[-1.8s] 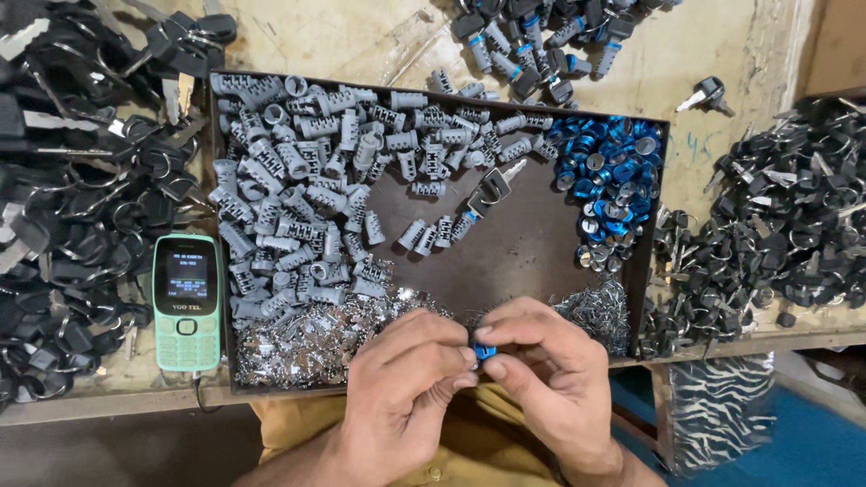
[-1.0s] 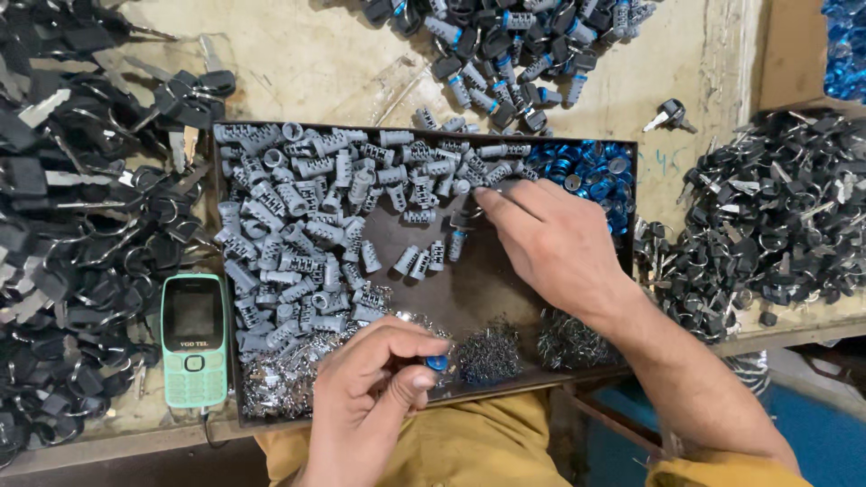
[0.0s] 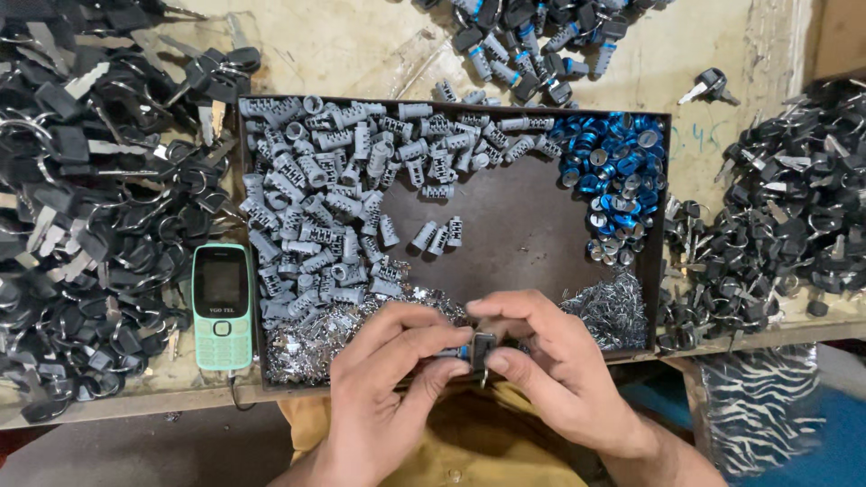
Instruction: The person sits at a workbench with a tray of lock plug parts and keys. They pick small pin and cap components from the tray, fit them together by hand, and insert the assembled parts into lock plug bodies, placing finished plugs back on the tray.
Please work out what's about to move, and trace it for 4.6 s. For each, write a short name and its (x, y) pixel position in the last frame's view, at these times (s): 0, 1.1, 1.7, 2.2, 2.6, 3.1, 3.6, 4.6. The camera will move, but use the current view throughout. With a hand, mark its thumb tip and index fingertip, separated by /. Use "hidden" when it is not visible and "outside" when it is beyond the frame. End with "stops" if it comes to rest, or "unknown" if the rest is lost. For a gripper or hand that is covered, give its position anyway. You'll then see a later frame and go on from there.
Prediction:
left hand: (460, 362)/(459, 332) (411, 358)/(407, 329) (398, 361)/(396, 352) (421, 369)/(395, 346) (438, 396)/(437, 382) (460, 385)/(451, 381) (442, 376)/(435, 379) (489, 362)/(475, 359)
right hand: (496, 358)/(483, 309) (619, 204)/(719, 84) (447, 340)/(427, 330) (442, 358)/(433, 345) (450, 392)/(451, 388) (476, 408)/(489, 367) (554, 248)/(535, 238) (511, 365)/(514, 356)

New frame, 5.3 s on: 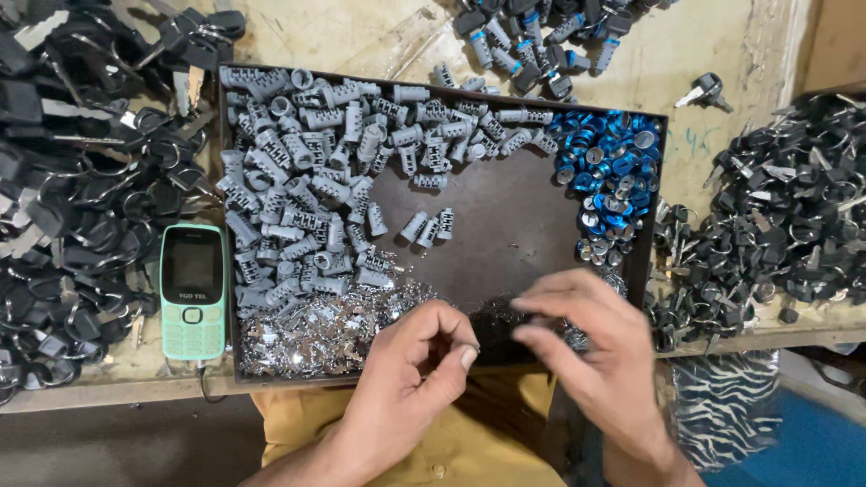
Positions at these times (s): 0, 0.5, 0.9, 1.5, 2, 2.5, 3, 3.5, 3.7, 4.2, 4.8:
grey lock plug body: (445, 225) (445, 225) (445, 225) (445, 225) (445, 225) (445, 225) (445, 225) (445, 225) (443, 230) (478, 335) (477, 364)
left hand: (472, 356)/(466, 351) (447, 362)/(447, 362) (489, 366)/(485, 369) (460, 367)/(457, 368) (475, 384)/(468, 384) (495, 357)/(491, 364) (486, 360)/(486, 363) (466, 346)/(461, 350) (435, 343)/(433, 347) (454, 345)/(446, 350) (461, 373)/(442, 371)
right hand: (522, 335)/(525, 306) (618, 332)/(620, 318) (534, 365)/(545, 356) (622, 326)/(627, 313) (631, 325)/(633, 312) (521, 368)/(528, 359) (501, 362)/(519, 355) (512, 310)/(527, 292) (443, 252)/(436, 207) (492, 331)/(494, 311) (490, 356)/(477, 338)

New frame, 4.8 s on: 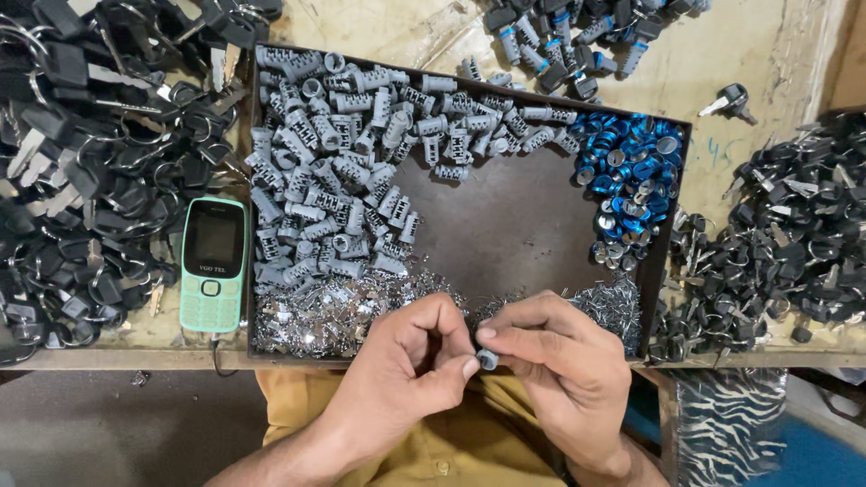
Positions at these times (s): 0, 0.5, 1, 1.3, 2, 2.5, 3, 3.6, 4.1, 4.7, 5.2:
grey lock plug body: (487, 358) (484, 345) (445, 350) (436, 353) (477, 357) (463, 352) (453, 348) (464, 336) (458, 332) (488, 211) (491, 203)
blue metal cap: hidden hidden hidden hidden (491, 347) (476, 350) (462, 353) (475, 339) (469, 334) (501, 207) (497, 189)
pair of black-headed keys on a ring: hidden hidden hidden hidden hidden hidden (707, 238) (522, 339) (520, 349) (526, 212) (514, 176)
left hand: (470, 368)/(451, 364) (461, 343)/(463, 343) (440, 348)/(438, 339) (431, 356)/(434, 343) (481, 368)/(470, 357) (477, 376)/(484, 355) (454, 360)/(464, 337) (477, 345)/(476, 325) (466, 331)/(467, 311) (414, 316)/(404, 295) (398, 334)/(395, 319)
right hand: (500, 352)/(489, 333) (502, 347)/(501, 324) (543, 244)/(557, 211) (602, 188)/(604, 171) (502, 363)/(497, 335) (469, 382)/(491, 352) (708, 253)/(725, 233) (535, 351)/(534, 318) (519, 364)/(545, 335) (523, 221)/(512, 192) (461, 278)/(433, 262)

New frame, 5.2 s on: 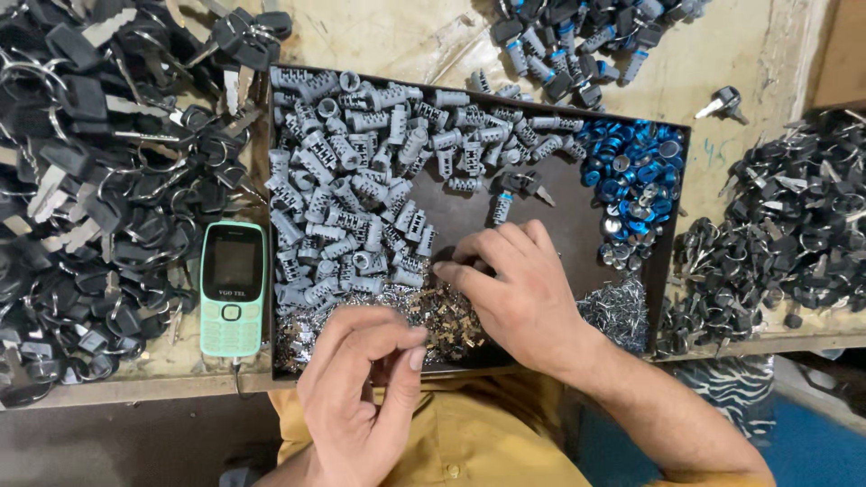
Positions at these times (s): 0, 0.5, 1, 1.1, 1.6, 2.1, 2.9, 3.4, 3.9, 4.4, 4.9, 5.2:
left hand: (415, 346)/(413, 331) (479, 402)/(472, 397) (475, 387)/(465, 380) (468, 376)/(458, 374) (499, 362)/(491, 366) (498, 362)/(497, 369) (485, 360)/(481, 358) (465, 371)/(465, 364) (521, 357)/(519, 365) (520, 362)/(518, 365) (522, 365)/(515, 365) (482, 344)/(477, 349)
right hand: (470, 285)/(443, 271) (487, 398)/(504, 389) (494, 383)/(519, 349) (539, 303)/(553, 282) (548, 338)/(553, 326) (517, 357)/(534, 350) (572, 329)/(582, 305) (635, 335)/(638, 320) (539, 367)/(556, 359) (537, 369)/(555, 361) (528, 369)/(547, 362) (529, 293)/(547, 271)

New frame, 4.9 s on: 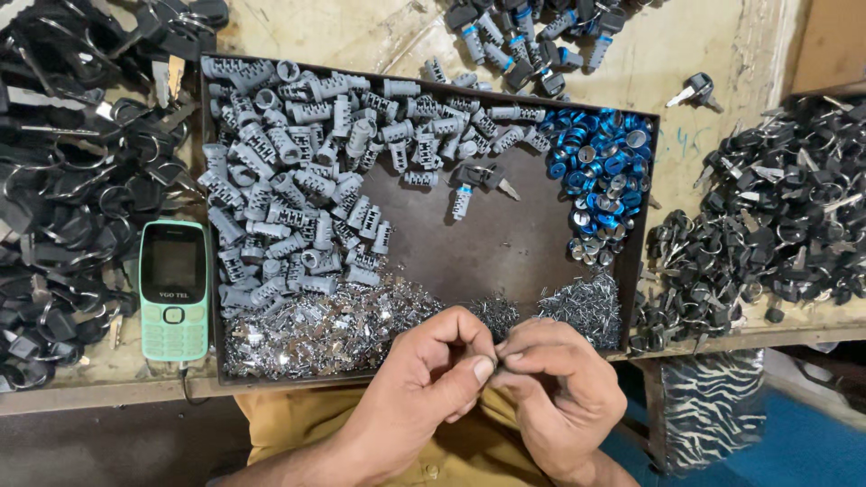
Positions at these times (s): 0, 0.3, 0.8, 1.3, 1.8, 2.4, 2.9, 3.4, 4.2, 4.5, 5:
grey lock plug body: (382, 238) (382, 238) (409, 243) (461, 353) (466, 365) (464, 358) (461, 348) (458, 367) (477, 360) (461, 358) (456, 350)
blue metal cap: hidden hidden hidden hidden hidden hidden hidden hidden (484, 348) (470, 358) (466, 352)
left hand: (490, 364)/(483, 364) (447, 343)/(442, 349) (406, 334)/(402, 340) (444, 357)/(431, 360) (447, 365)/(430, 365) (436, 356)/(426, 362) (442, 348)/(430, 354) (444, 369)/(439, 362) (473, 372)/(471, 361) (466, 365)/(455, 346) (466, 360)/(463, 343)
right hand: (498, 369)/(516, 362) (498, 290)/(514, 267) (437, 260)/(410, 225) (476, 353)/(462, 331) (491, 359)/(461, 338) (494, 355)/(460, 329) (482, 350)/(456, 325) (445, 393)/(463, 337) (485, 369)/(488, 328) (477, 380)/(472, 345) (462, 373)/(487, 316)

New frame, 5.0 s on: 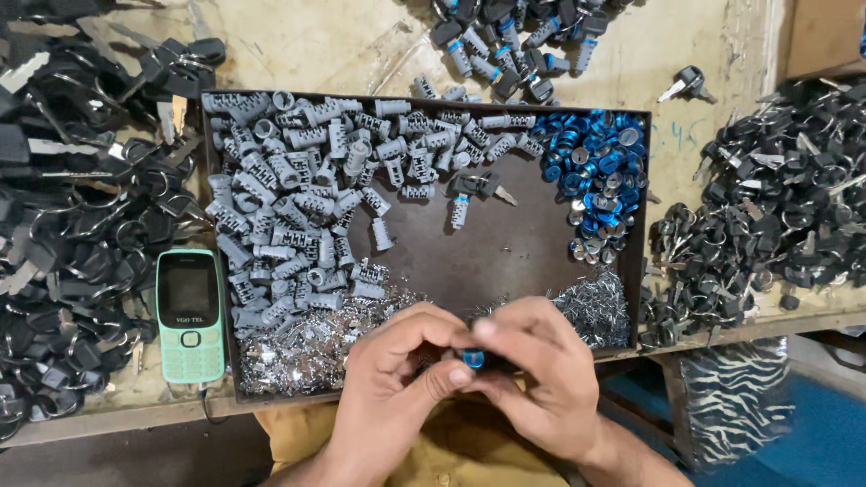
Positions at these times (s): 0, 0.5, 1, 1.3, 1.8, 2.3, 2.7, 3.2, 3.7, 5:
grey lock plug body: (459, 212) (441, 205) hidden hidden hidden hidden hidden hidden hidden hidden
pair of black-headed keys on a ring: (478, 185) (494, 196) (475, 371) (479, 363) hidden hidden hidden hidden hidden hidden
grey lock plug body: (461, 357) (424, 340) (428, 356) (451, 363) hidden hidden hidden hidden hidden hidden
blue metal cap: (472, 358) (435, 341) (438, 357) (461, 363) hidden hidden hidden hidden hidden hidden
left hand: (472, 366)/(469, 350) (434, 350)/(434, 327) (413, 358)/(436, 334) (441, 365)/(462, 339) (383, 350)/(372, 343) (424, 363)/(415, 352) (385, 361)/(380, 357) (443, 396)/(443, 395) (431, 372)/(422, 376) (468, 359)/(466, 366)
right hand: (470, 379)/(490, 322) (510, 210)/(505, 184) (489, 370)/(474, 354) (480, 354)/(485, 321) (456, 293)/(426, 277) (442, 321)/(439, 301) (426, 281)/(407, 268) (449, 399)/(466, 390) (531, 274)/(527, 260) (492, 361)/(491, 349)

